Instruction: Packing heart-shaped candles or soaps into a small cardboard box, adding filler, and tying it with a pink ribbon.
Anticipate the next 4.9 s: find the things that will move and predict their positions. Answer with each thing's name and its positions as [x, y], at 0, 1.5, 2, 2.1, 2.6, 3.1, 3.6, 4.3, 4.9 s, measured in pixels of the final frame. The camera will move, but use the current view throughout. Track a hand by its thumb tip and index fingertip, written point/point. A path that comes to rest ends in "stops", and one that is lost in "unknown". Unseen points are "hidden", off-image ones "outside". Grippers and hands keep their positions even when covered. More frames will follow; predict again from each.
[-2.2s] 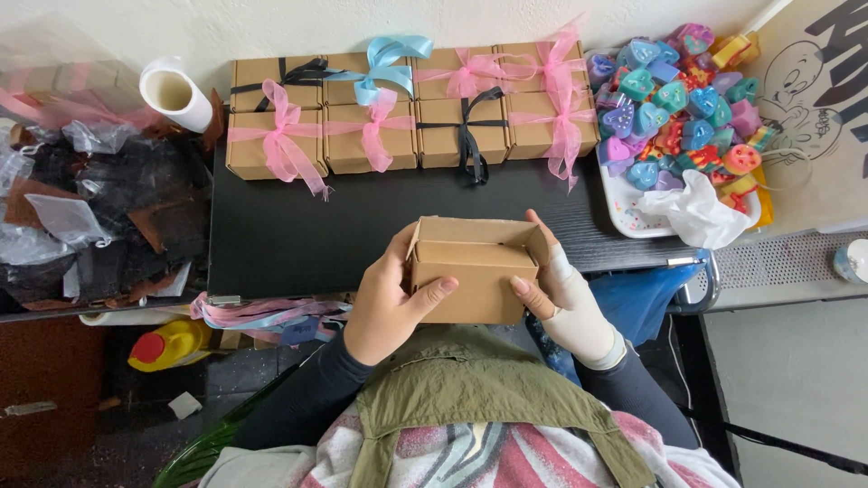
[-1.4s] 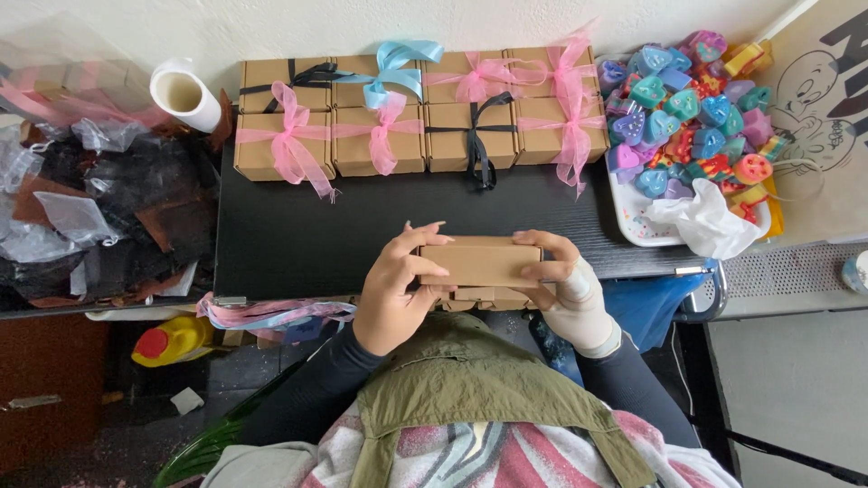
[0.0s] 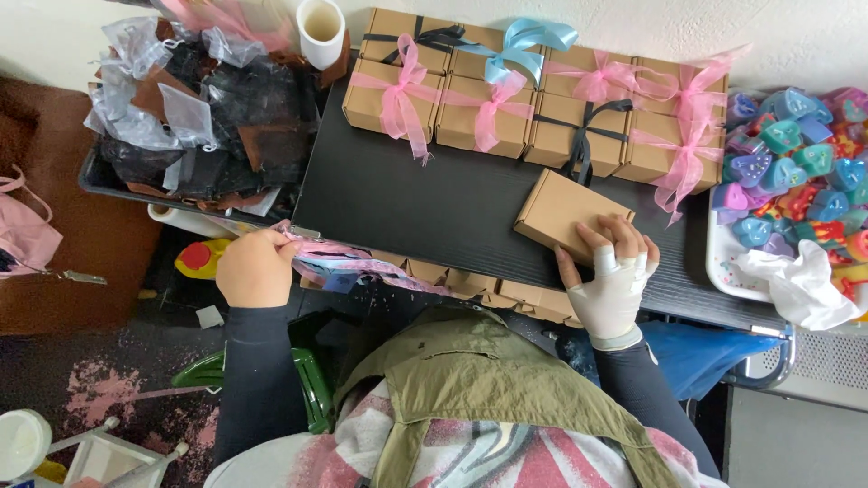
pink satin ribbon: hidden hidden hidden [334, 249] [321, 247] [345, 271] [527, 310] [577, 303] [496, 307]
left hand: [297, 243]/[285, 238] [300, 249]/[277, 244] [295, 237]/[279, 226] [289, 220]/[275, 217] [265, 202]/[243, 195] [316, 272]/[302, 267] [516, 314]/[516, 301] [471, 282]/[460, 291] [435, 280]/[444, 288]
right hand: [559, 252]/[581, 228] [561, 251]/[580, 225] [560, 252]/[581, 224] [561, 251]/[581, 224] [562, 250]/[583, 223] [563, 253]/[585, 228] [521, 328]/[505, 281] [709, 321]/[709, 311] [609, 292]/[649, 226]

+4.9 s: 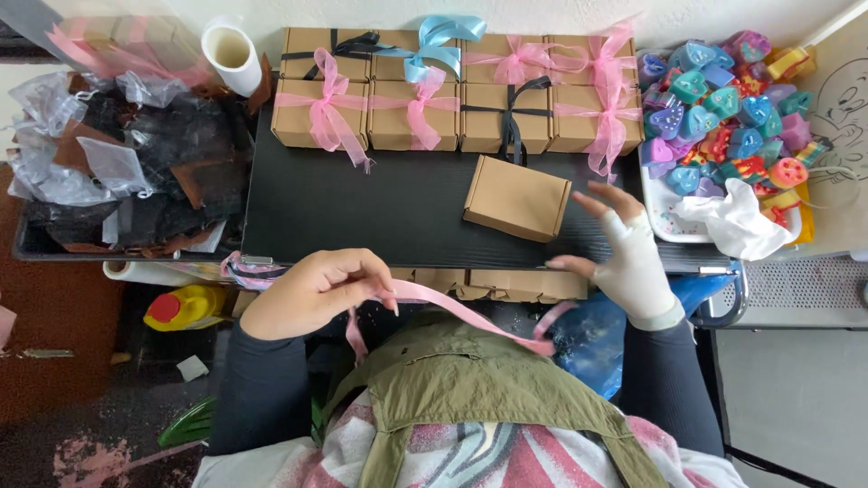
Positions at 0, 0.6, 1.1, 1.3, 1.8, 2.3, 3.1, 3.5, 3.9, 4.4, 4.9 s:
small brown cardboard box: [517, 199] [520, 206] [483, 248] [482, 269] [454, 242] [473, 239] [478, 255] [493, 246] [476, 244] [469, 242] [479, 236]
pink satin ribbon: [441, 301] [474, 260] [501, 325] [507, 301] [520, 250] [529, 237] [463, 171] [535, 245] [547, 242] stops
left hand: [376, 285]/[387, 291] [443, 239]/[464, 228] [457, 234]/[468, 201] [448, 232]/[488, 227] [441, 220]/[419, 185] [457, 219]/[420, 167] [530, 274]/[567, 257] [547, 303]/[534, 175] [497, 303]/[533, 214] [486, 300]/[520, 234] [517, 302]/[526, 223]
right hand: [552, 266]/[576, 197] [524, 244]/[574, 190] [601, 280]/[546, 209] [549, 264]/[494, 266] [557, 247]/[556, 267] [564, 232]/[564, 234] [492, 256]/[493, 244] [560, 228]/[541, 223] [597, 219]/[584, 209] [604, 243]/[615, 204] [609, 294]/[602, 257]

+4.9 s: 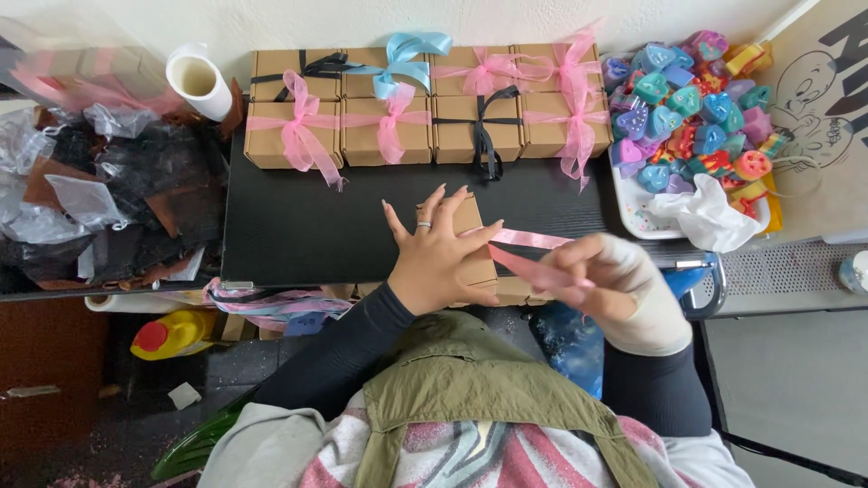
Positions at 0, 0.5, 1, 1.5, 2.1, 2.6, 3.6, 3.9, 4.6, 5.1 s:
small brown cardboard box: [457, 244] [473, 236] [485, 245] [490, 248] [492, 249] [495, 262] [531, 270] [573, 239] [482, 265] [467, 245]
pink satin ribbon: [515, 248] [493, 238] [479, 242] [478, 245] [489, 253] [491, 268] [518, 270] [553, 244] [487, 277] [470, 253]
left hand: [497, 306]/[499, 229] [495, 235]/[504, 199] [483, 232]/[468, 179] [458, 244]/[466, 190] [454, 240]/[465, 202] [456, 257]/[457, 210] [455, 296]/[458, 290] [492, 311]/[507, 310] [404, 253]/[429, 224] [445, 255]/[425, 204]
right hand: [578, 293]/[568, 258] [446, 356]/[423, 334] [488, 214]/[494, 191] [502, 217]/[508, 205] [525, 267]/[541, 278] [530, 280]/[521, 293] [574, 275]/[544, 272] [572, 253]/[531, 233] [535, 273]/[512, 272] [510, 258]/[531, 267]

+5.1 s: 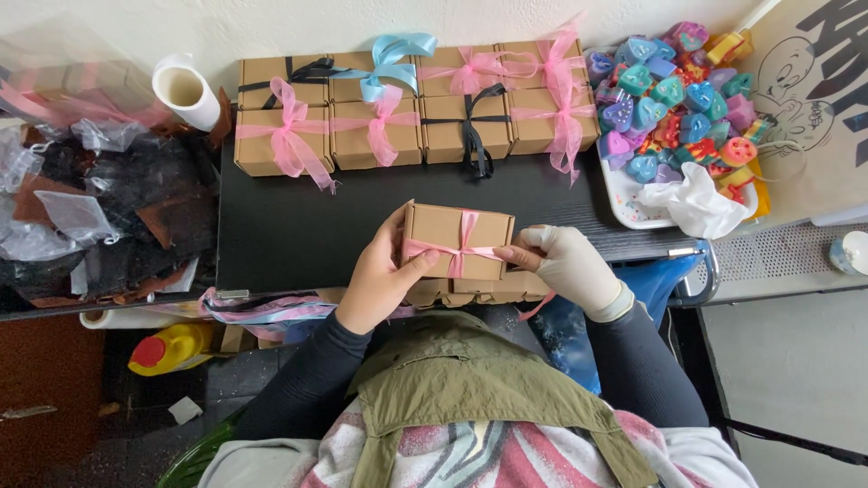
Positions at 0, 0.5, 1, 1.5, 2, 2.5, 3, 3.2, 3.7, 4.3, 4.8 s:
small brown cardboard box: [457, 244] [454, 239] [460, 240] [461, 240] [462, 245] [462, 242] [472, 248] [477, 259] [474, 243] [473, 234] [472, 233]
pink satin ribbon: [460, 252] [455, 237] [464, 237] [482, 232] [460, 234] [467, 233] [477, 237] [477, 248] [480, 225] stops
left hand: [434, 254]/[413, 204] [434, 242]/[399, 194] [447, 246]/[416, 195] [505, 309]/[501, 251] [370, 208]/[368, 177] [466, 244]/[457, 232] [472, 253]/[463, 244] [472, 265]/[460, 250] [476, 239]/[461, 243] [467, 228]/[461, 225] [472, 229]/[464, 232]
right hand: [500, 255]/[521, 263] [499, 225]/[516, 246] [512, 206]/[502, 226] [513, 205]/[499, 226] [513, 205]/[499, 233] [510, 212]/[497, 237] [499, 229]/[514, 240] [504, 206]/[530, 208] [471, 292]/[477, 266] [474, 254]/[486, 238] [473, 243]/[481, 232]

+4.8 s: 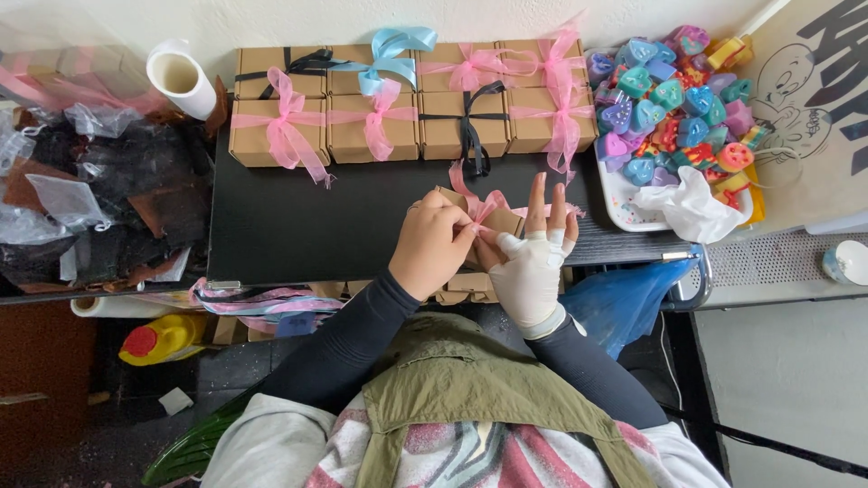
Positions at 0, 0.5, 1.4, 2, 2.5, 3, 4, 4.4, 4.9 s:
pink satin ribbon: [479, 220] [484, 228] [474, 233] [473, 237] [468, 237] [470, 236] [482, 244] [476, 244] [473, 252]
left hand: [476, 227]/[467, 229] [479, 228]/[469, 228] [465, 244]/[428, 236] [439, 235]/[422, 244] [429, 273]/[429, 271] [462, 248]/[486, 229] [475, 242]/[489, 228] [485, 247]/[476, 185] [466, 241]/[475, 235]
right hand: [476, 241]/[484, 230] [505, 293]/[508, 292] [499, 236]/[520, 219] [501, 238]/[524, 244] [504, 250]/[478, 232] [500, 250]/[491, 242] [522, 231]/[516, 242] [480, 245]/[471, 252] [494, 265]/[497, 263]

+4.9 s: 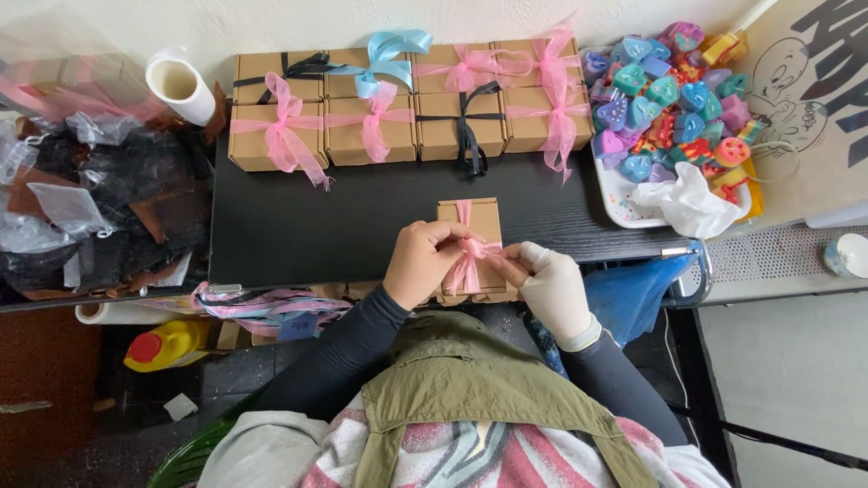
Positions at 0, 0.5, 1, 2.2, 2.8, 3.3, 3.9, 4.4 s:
small brown cardboard box: [471, 247] [475, 252] [475, 240] [509, 223] [549, 97] [539, 45] [554, 42] [554, 42]
pink satin ribbon: [471, 251] [474, 248] [475, 244] [512, 241] [554, 118] [545, 42] [563, 34] [563, 34]
left hand: [464, 241]/[472, 234] [479, 246]/[481, 236] [462, 246]/[448, 216] [443, 265]/[438, 253] [425, 249]/[418, 244] [421, 246]/[415, 244] [425, 237]/[422, 241] [429, 236]/[426, 238]
right hand: [492, 264]/[495, 262] [480, 250]/[502, 230] [494, 237]/[506, 243] [518, 262]/[512, 220] [574, 123]/[556, 63] [565, 64]/[542, 32] [543, 295]/[539, 287] [506, 268]/[552, 269]

